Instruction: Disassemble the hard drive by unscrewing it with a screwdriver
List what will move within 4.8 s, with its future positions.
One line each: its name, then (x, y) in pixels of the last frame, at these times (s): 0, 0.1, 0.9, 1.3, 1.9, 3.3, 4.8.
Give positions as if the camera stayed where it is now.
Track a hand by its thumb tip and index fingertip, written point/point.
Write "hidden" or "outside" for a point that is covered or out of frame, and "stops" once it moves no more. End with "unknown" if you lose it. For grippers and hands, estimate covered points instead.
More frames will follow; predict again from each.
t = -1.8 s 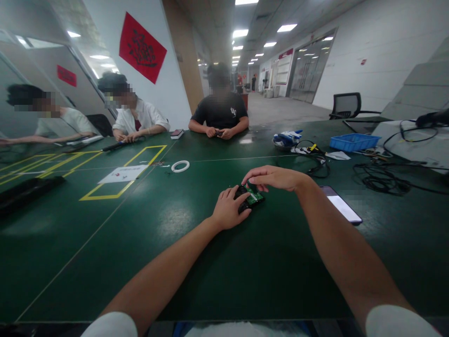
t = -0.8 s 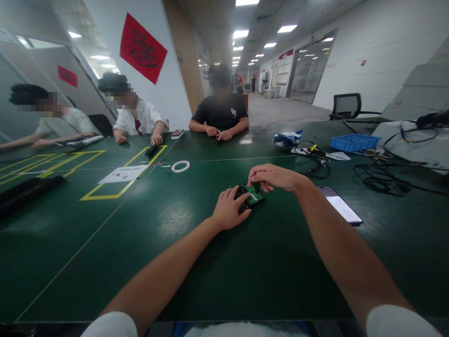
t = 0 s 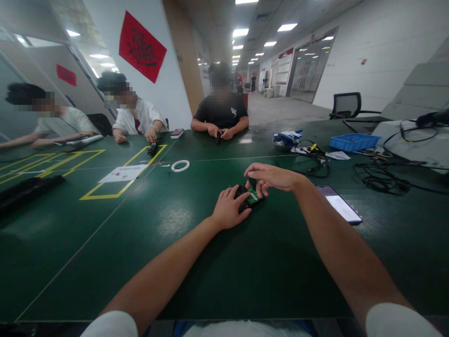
screwdriver with green-black handle: (253, 183) (253, 182) (253, 188) (251, 184) (260, 172) (257, 171) (267, 181)
left hand: (250, 211)/(250, 193) (250, 210)/(250, 193) (249, 211)/(250, 193) (249, 210)/(250, 194) (249, 211)/(249, 194) (225, 186)/(227, 185) (249, 196)/(251, 199)
right hand: (248, 176)/(246, 177) (249, 175)/(245, 176) (247, 181)/(248, 187) (246, 176)/(243, 182) (254, 178)/(255, 178) (264, 174)/(258, 169) (267, 184)/(267, 183)

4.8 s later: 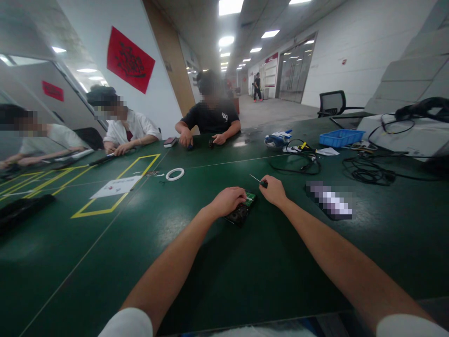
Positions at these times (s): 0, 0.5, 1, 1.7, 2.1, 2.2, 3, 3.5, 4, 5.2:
black hard drive with green circuit board: (241, 211) (241, 211) (241, 211) (241, 211) (241, 211) (241, 211) (241, 211) (240, 205) (239, 205) (245, 199)
left hand: (244, 198)/(246, 200) (245, 200)/(249, 202) (244, 202)/(247, 202) (244, 201)/(247, 202) (246, 200)/(249, 201) (246, 201)/(249, 201) (242, 196)/(244, 190) (233, 189)/(235, 188) (230, 194)/(234, 187) (226, 191)/(226, 182)
right hand: (261, 184)/(262, 183) (261, 185)/(261, 184) (261, 185)/(261, 184) (261, 185)/(262, 184) (262, 185)/(262, 183) (262, 185)/(262, 184) (263, 185)/(262, 184) (262, 182)/(263, 183) (262, 182)/(264, 184) (267, 180)/(268, 173)

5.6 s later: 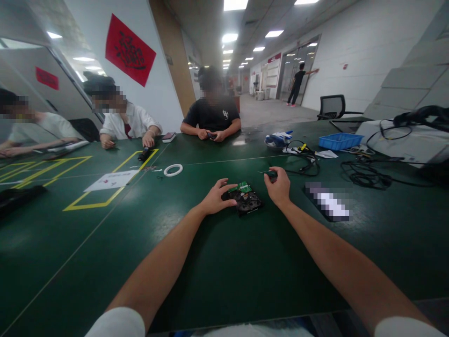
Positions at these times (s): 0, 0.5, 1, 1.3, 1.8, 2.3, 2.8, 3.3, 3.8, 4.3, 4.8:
screwdriver with green-black handle: (270, 174) (265, 178) (267, 177) (267, 175) (267, 173) (263, 172) (260, 174) (258, 174) (252, 168) (256, 167) (256, 167)
right hand: (267, 175)/(270, 169) (266, 179)/(265, 175) (266, 179)/(265, 172) (266, 179)/(264, 173) (264, 176)/(268, 167) (258, 177)/(267, 162) (256, 177)/(263, 163) (255, 177)/(262, 162) (251, 171)/(254, 157) (255, 170)/(259, 158) (255, 171)/(261, 157)

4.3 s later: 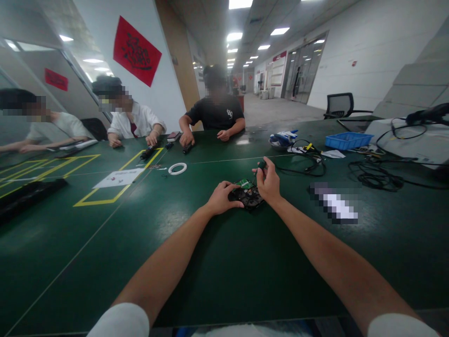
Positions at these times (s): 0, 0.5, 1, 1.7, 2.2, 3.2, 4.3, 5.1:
right hand: (259, 170)/(263, 157) (259, 170)/(265, 157) (256, 170)/(263, 159) (252, 173)/(254, 162) (252, 172)/(256, 161) (253, 171)/(255, 160) (252, 170)/(256, 161) (256, 170)/(258, 158)

